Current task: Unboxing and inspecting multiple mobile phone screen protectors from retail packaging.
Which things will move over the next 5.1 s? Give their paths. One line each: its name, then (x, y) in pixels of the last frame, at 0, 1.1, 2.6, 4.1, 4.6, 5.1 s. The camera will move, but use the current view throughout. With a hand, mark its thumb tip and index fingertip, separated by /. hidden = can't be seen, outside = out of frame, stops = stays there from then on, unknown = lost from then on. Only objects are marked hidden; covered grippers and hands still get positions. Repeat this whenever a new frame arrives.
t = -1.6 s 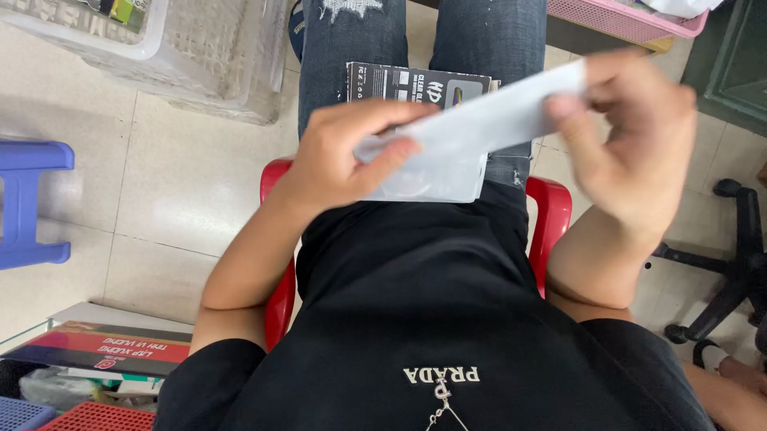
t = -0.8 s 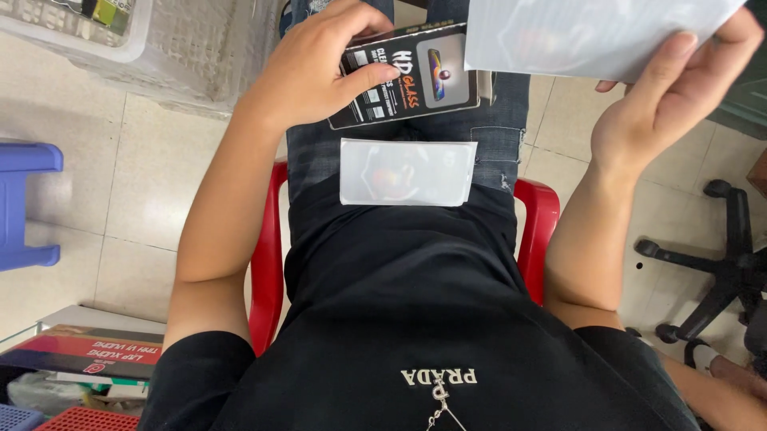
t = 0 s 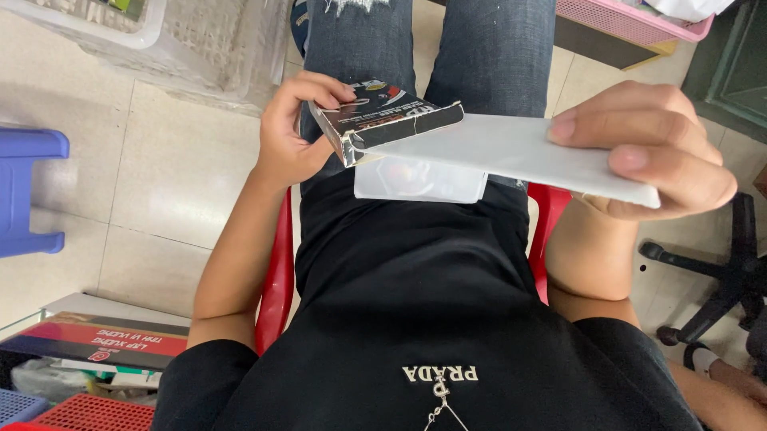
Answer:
black HD Glass cardboard box: (381, 116) (375, 116) (377, 109) (407, 66) (416, 69) (428, 99)
screen protector in white sleeve: (503, 151) (455, 171) (387, 129) hidden hidden hidden
white protective sleeve: (419, 180) (419, 180) (419, 180) (419, 180) (418, 173) (436, 164)
left hand: (352, 124)/(332, 105) (375, 164)/(346, 151) (370, 137)/(336, 103) (369, 83)/(374, 69) (468, 11)/(438, 35) (486, 48)/(506, 33)
right hand: (584, 192)/(629, 146) (494, 181)/(517, 170) (419, 110)/(400, 76) (429, 124)/(444, 79) (435, 182)/(447, 142) (460, 160)/(469, 139)

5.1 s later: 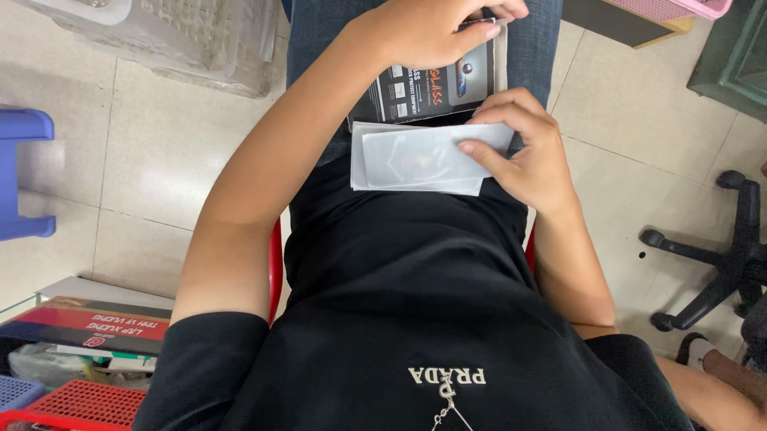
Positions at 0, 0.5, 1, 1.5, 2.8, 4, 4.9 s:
white protective sleeve: (436, 154) (456, 169) (410, 197) (407, 208) (418, 206) (477, 157) (382, 230)
gorilla-print glass screen protector: hidden hidden hidden (447, 165) (468, 169) (421, 154) (380, 112)
left hand: (494, 24)/(517, 8) (481, 68)/(520, 26) (389, 237)/(449, 200) (382, 243)/(440, 208) (396, 250)/(451, 196) (362, 149)/(456, 158) (320, 109)/(398, 103)
right hand: (462, 149)/(473, 127) (499, 143)/(526, 100) (458, 159)/(450, 143) (478, 169)/(480, 157) (493, 157)/(498, 149) (483, 60)/(490, 62) (430, 239)/(380, 177)

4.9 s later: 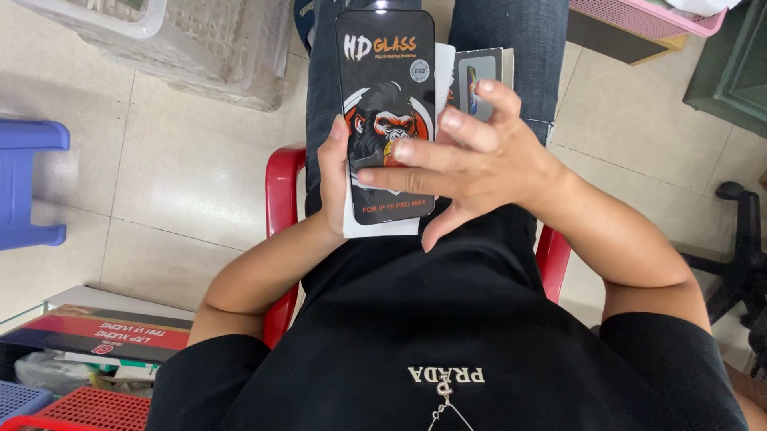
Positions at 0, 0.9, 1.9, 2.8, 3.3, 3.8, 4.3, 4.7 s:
black HD Glass cardboard box: (470, 81) (470, 81) (470, 81) (470, 81) (470, 81) (470, 81) (440, 101) (436, 78)
white protective sleeve: (389, 229) (467, 124) (438, 164) (436, 153) (433, 156) (433, 158) (581, 79) (614, 68)
gorilla-print glass screen protector: (388, 117) (419, 141) (613, 134) (520, 122) (487, 129) (464, 142) hidden hidden
left hand: (332, 114)/(405, 109) (371, 141)/(445, 152) (414, 156)/(423, 146) (415, 154)/(422, 140) (419, 158)/(422, 140) (421, 158)/(425, 143) (449, 99)/(451, 37) (444, 85)/(440, 37)
right hand: (436, 239)/(388, 177) (522, 96)/(484, 31) outside/(724, 109) (536, 141)/(547, 100) (485, 145)/(485, 111) (480, 148)/(472, 116) (656, 69)/(648, 78) (691, 84)/(690, 79)

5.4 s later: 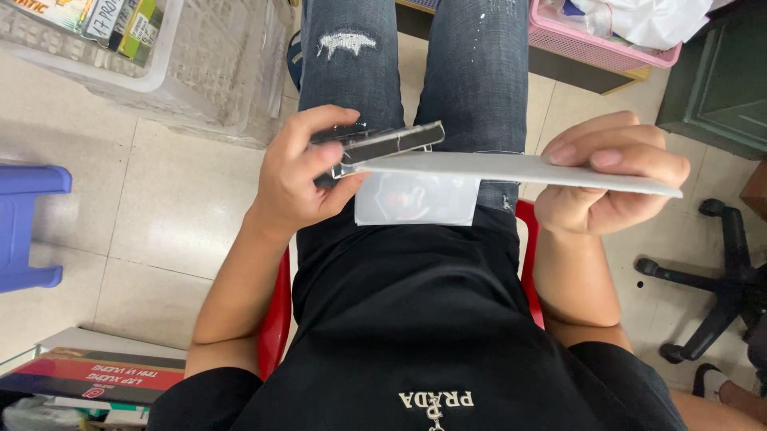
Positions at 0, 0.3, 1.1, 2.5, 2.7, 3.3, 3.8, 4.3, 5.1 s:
black HD Glass cardboard box: (381, 144) (392, 146) (382, 165) (397, 160) (386, 144) (372, 134) (373, 127) (358, 161) (369, 104)
white protective sleeve: (509, 169) (518, 180) (474, 197) (405, 170) (389, 158) (379, 148) (388, 132) (370, 173) hidden
left hand: (374, 169)/(337, 135) (372, 178)/(364, 167) (355, 189)/(353, 201) (362, 181)/(365, 165) (365, 172)/(363, 149) (362, 166)/(369, 126) (344, 152)/(367, 119) (351, 160)/(350, 153) (371, 68)/(367, 63)
right hand: (589, 181)/(607, 155) (577, 196)/(614, 170) (500, 203)/(528, 176) (419, 220)/(437, 174) (415, 183)/(430, 137) (422, 105)/(425, 98) (434, 115)/(437, 115) (417, 163)/(414, 169) (429, 212)/(429, 161)

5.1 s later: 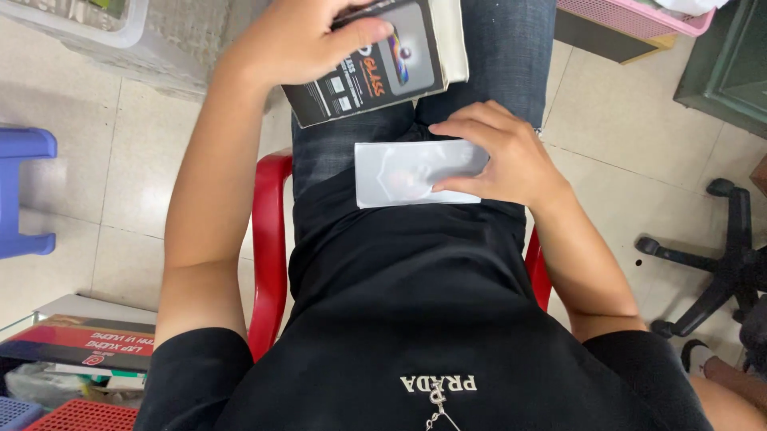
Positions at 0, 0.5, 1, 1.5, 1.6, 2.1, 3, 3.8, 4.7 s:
black HD Glass cardboard box: (374, 62) (411, 101) (416, 100) (438, 112) stops
white protective sleeve: (419, 174) (423, 168) (456, 153) (432, 203) (440, 205) (433, 201) (430, 211) (413, 115) (375, 10)
gorilla-print glass screen protector: hidden hidden hidden hidden hidden hidden (488, 177) (466, 164) (370, 123)
left hand: (378, 20)/(373, 14) (444, 68)/(456, 55) (451, 61)/(458, 43) (415, 282)/(481, 210) (410, 277)/(485, 206) (409, 256)/(460, 204) (407, 270)/(457, 209) (383, 143)/(435, 131) (297, 96)/(411, 104)
right hand: (436, 185)/(439, 129) (451, 171)/(459, 140) (491, 156)/(498, 142) (491, 142)/(489, 109) (518, 133)/(516, 116) (503, 170)/(513, 147) (495, 191)/(502, 172) (528, 85)/(533, 73) (403, 274)/(350, 225)

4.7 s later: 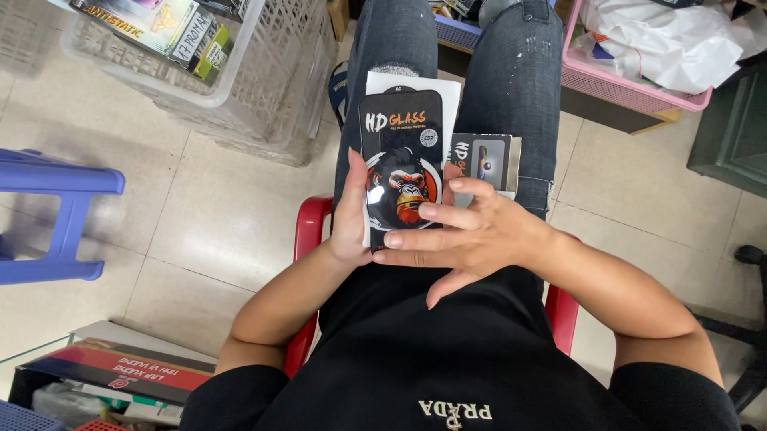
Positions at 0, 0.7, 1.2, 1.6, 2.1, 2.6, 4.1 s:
white protective sleeve: (411, 86) (436, 110) (476, 136) (435, 162) (432, 168) (426, 187) (437, 198)
gorilla-print glass screen protector: (403, 170) (422, 199) (443, 208) (462, 203) (484, 211) (475, 205) (575, 183)
left hand: (345, 148)/(437, 155) (367, 174)/(457, 198) (391, 189)/(477, 209) (428, 210)/(474, 210) (417, 179)/(422, 169) (422, 190)/(419, 182) (425, 196)/(423, 183)
right hand: (426, 304)/(382, 255) (468, 261)/(415, 188) (520, 172)/(519, 71) (480, 180)/(484, 140) (502, 211)/(501, 198) (486, 201)/(491, 185) (631, 194)/(666, 176)

